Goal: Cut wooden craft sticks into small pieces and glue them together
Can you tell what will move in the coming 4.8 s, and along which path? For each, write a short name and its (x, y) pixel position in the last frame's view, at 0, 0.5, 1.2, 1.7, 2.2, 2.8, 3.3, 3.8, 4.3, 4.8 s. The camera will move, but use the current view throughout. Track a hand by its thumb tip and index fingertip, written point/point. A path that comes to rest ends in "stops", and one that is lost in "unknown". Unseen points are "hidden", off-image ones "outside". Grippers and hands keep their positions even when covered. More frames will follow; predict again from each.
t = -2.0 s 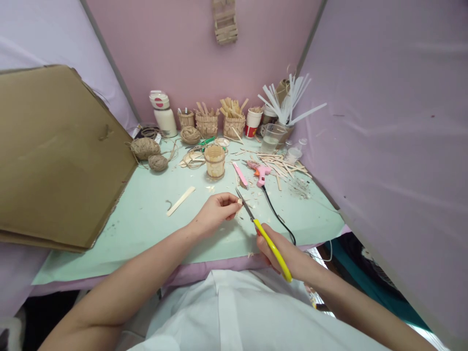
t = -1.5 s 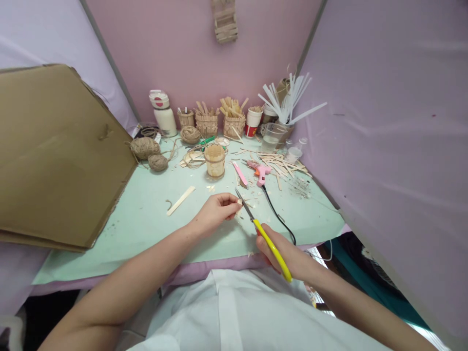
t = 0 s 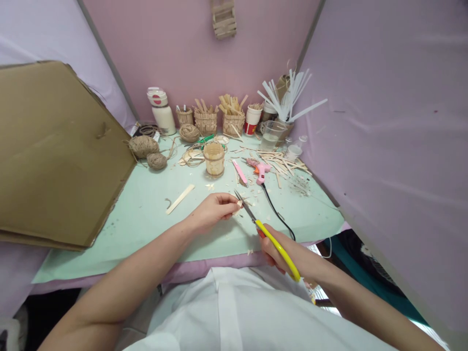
yellow-handled scissors: (263, 229) (263, 229) (266, 220) (258, 182) (249, 187) (236, 212) (233, 210) stops
small cut wood piece: (240, 204) (239, 204) (239, 198) (237, 198) (229, 204) (211, 191) stops
left hand: (244, 206)/(241, 209) (243, 207)/(242, 210) (241, 201)/(240, 203) (238, 198)/(235, 201) (229, 205)/(228, 209) (214, 191)/(213, 196) stops
right hand: (258, 236)/(266, 250) (259, 236)/(272, 254) (260, 227)/(268, 240) (238, 194)/(251, 189) (234, 199)/(246, 198) (227, 218)/(239, 226) unknown

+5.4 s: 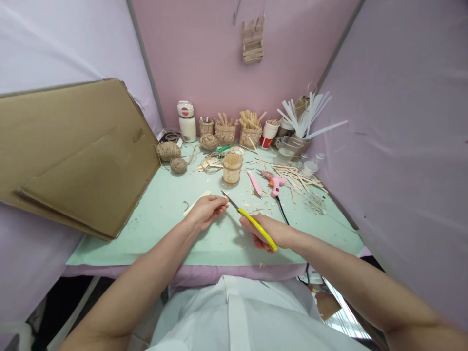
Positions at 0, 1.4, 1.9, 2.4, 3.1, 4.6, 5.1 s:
yellow-handled scissors: (247, 216) hidden (256, 172) (252, 177) (240, 194) (247, 200) (257, 208)
small cut wood piece: (227, 199) (222, 173) (225, 176) (221, 172) (223, 172) (231, 180) (237, 188)
left hand: (230, 200)/(228, 202) (222, 175)/(227, 175) (225, 178)/(226, 179) (225, 174)/(223, 174) (227, 175)/(225, 173) (235, 183)/(233, 182) (241, 191)/(239, 189)

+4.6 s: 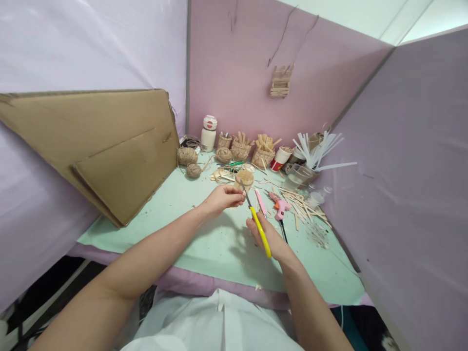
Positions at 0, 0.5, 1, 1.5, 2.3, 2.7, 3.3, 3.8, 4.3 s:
yellow-handled scissors: (255, 216) (264, 226) (269, 230) (274, 239) (289, 227) (284, 214) (279, 210) (259, 216) (256, 217)
small cut wood piece: (244, 194) (249, 203) (256, 208) (256, 217) (260, 220) (259, 227) (260, 220) (249, 195) (247, 195)
left hand: (248, 197)/(245, 196) (252, 206)/(250, 204) (259, 208)/(256, 214) (260, 217)/(257, 222) (261, 218)/(260, 224) (260, 228)/(258, 235) (265, 221)/(260, 224) (251, 194)/(246, 197) (250, 195)/(245, 199)
right hand: (246, 220)/(254, 226) (257, 228)/(261, 239) (262, 233)/(268, 243) (267, 242)/(276, 253) (272, 234)/(279, 233) (261, 225)/(273, 222) (261, 216)/(271, 214) (249, 220)/(258, 225) (246, 219)/(253, 226)

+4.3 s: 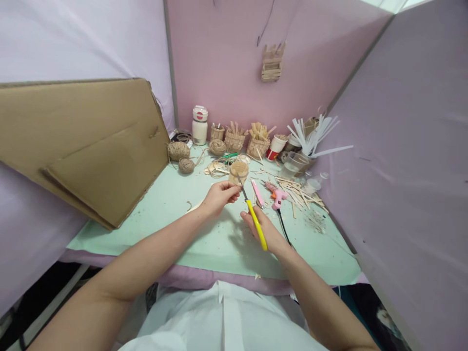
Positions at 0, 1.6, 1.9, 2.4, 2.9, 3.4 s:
yellow-handled scissors: (252, 209) hidden (261, 221) (270, 219) (272, 208) (274, 196)
small cut wood piece: (241, 187) (243, 194) (246, 198) (248, 202) (248, 197) (250, 203)
left hand: (244, 187)/(239, 191) (249, 194)/(244, 197) (251, 199)/(246, 201) (251, 204)/(247, 208) (252, 197)/(247, 199) (253, 202)/(248, 204)

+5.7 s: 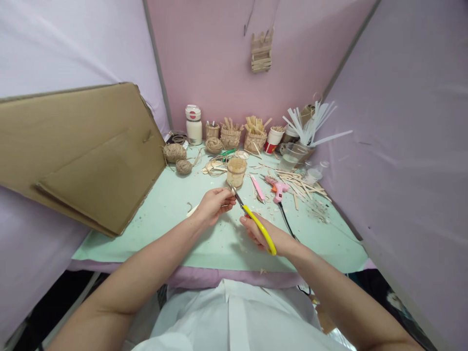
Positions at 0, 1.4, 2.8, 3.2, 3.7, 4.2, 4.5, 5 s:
yellow-handled scissors: hidden (250, 217) (293, 165) (287, 167) (283, 167) (280, 166) (281, 166) (286, 167)
left hand: (236, 193)/(234, 197) (231, 202)/(229, 201) (240, 195)/(246, 193) (231, 193)/(235, 195) (221, 188)/(225, 185) (234, 213)/(237, 187) (237, 205)/(234, 190) (262, 228)/(264, 215)

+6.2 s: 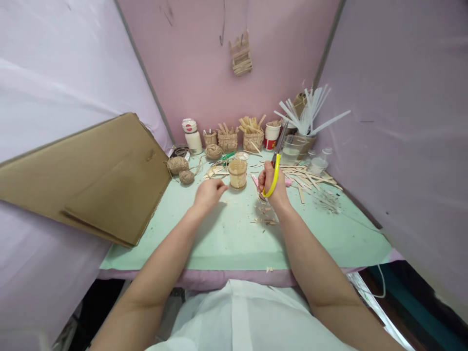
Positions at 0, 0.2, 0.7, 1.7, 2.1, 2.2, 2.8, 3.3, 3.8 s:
yellow-handled scissors: (276, 163) (273, 164) (268, 166) (264, 168) stops
wide wooden craft stick: (204, 209) (204, 209) (203, 201) (195, 194) (195, 193) (195, 193) (204, 194) (213, 196) (220, 200)
left hand: (227, 187)/(226, 190) (208, 191)/(210, 192) (202, 203)/(204, 202) (199, 191)/(199, 187) (196, 190)/(200, 188) (196, 189)/(200, 188) (207, 201)/(207, 201) (220, 194)/(220, 196) (228, 195)/(226, 196)
right hand: (266, 157)/(265, 172) (262, 160)/(262, 175) (257, 165)/(258, 177) (252, 168)/(255, 179) stops

